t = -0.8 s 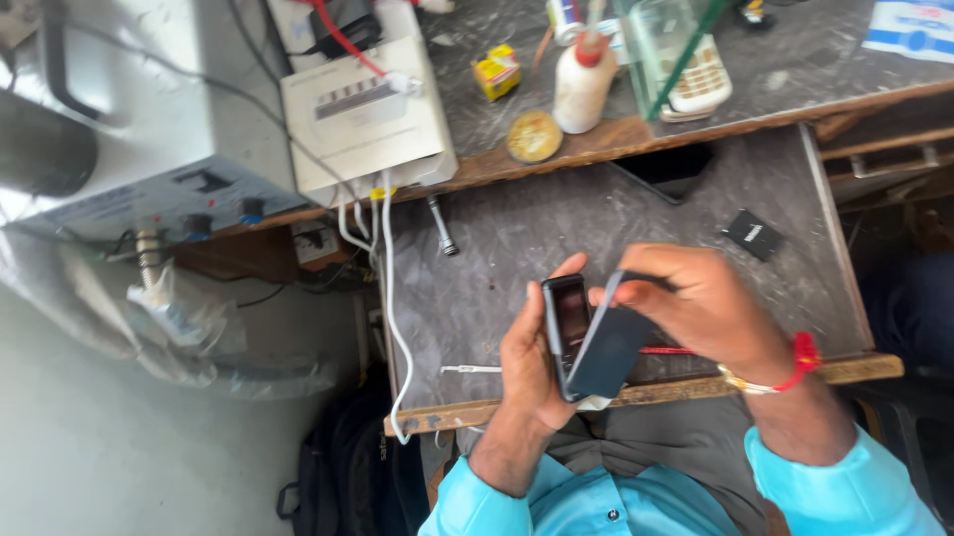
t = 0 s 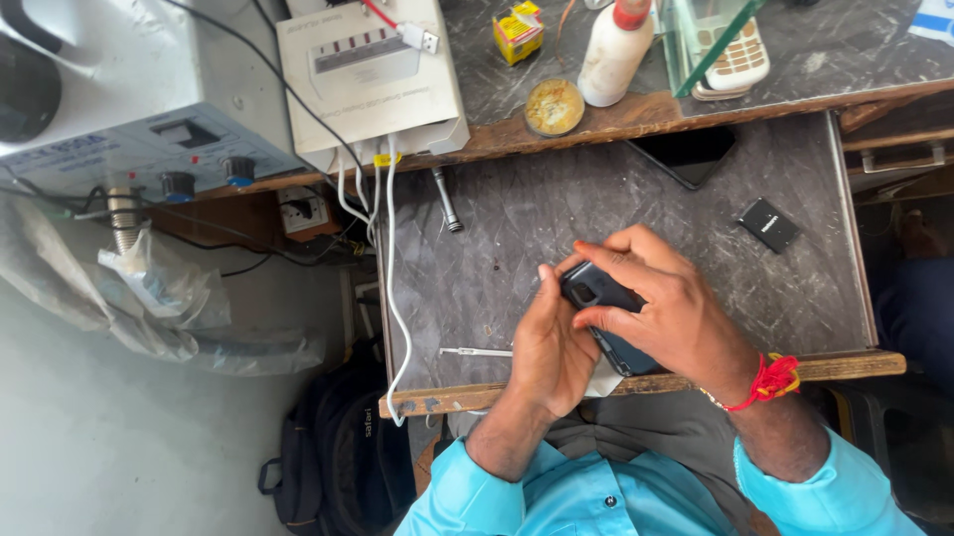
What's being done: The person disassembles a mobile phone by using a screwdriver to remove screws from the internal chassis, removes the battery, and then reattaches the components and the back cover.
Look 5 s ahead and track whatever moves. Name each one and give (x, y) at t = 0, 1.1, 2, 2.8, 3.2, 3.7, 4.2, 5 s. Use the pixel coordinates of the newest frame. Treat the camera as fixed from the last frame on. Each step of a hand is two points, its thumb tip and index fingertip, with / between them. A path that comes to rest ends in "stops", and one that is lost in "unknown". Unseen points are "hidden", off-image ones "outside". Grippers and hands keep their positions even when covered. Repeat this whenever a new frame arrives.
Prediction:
black keypad mobile phone: (599, 313) (595, 299) (610, 301) (655, 313) (646, 316) (667, 297) (643, 305) (632, 313)
dark phone back cover: (610, 319) (596, 299) (615, 304) (653, 322) (644, 325) (671, 304) (645, 314) (632, 321)
left hand: (540, 268)/(599, 251) (522, 272)/(559, 238) (549, 278)/(574, 245) (605, 314)/(606, 282) (590, 313)/(594, 294) (616, 333)/(612, 293) (634, 320)/(629, 287) (594, 331)/(583, 289)
right hand: (577, 322)/(578, 244) (615, 355)/(641, 294) (639, 338)/(637, 300) (685, 327)/(682, 289) (691, 326)/(670, 303) (697, 311)/(687, 273) (672, 304)/(651, 281) (661, 329)/(648, 300)

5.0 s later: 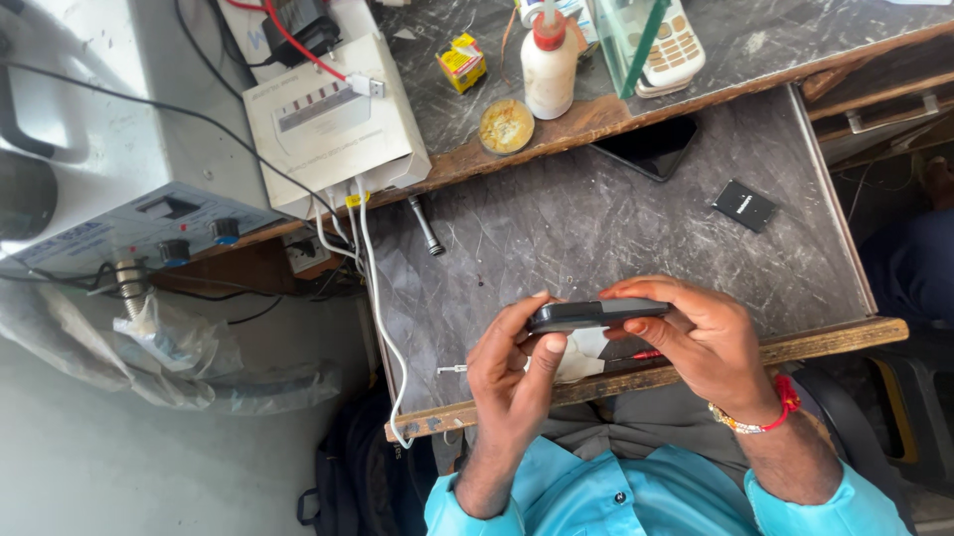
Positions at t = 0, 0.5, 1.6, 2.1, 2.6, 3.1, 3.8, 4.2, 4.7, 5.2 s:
black keypad mobile phone: (599, 313) (608, 324) (594, 316) (625, 293) (596, 297) (590, 300) stops
left hand: (560, 335)/(546, 295) (574, 342)/(562, 311) (563, 328)/(570, 314) (631, 359)/(626, 332) (570, 304)/(565, 274) (563, 308)/(559, 279) stops
right hand: (632, 324)/(617, 297) (637, 331)/(630, 301) (639, 316)/(632, 275) (657, 306)/(607, 272) (620, 319)/(585, 273) (615, 324)/(579, 280) stops

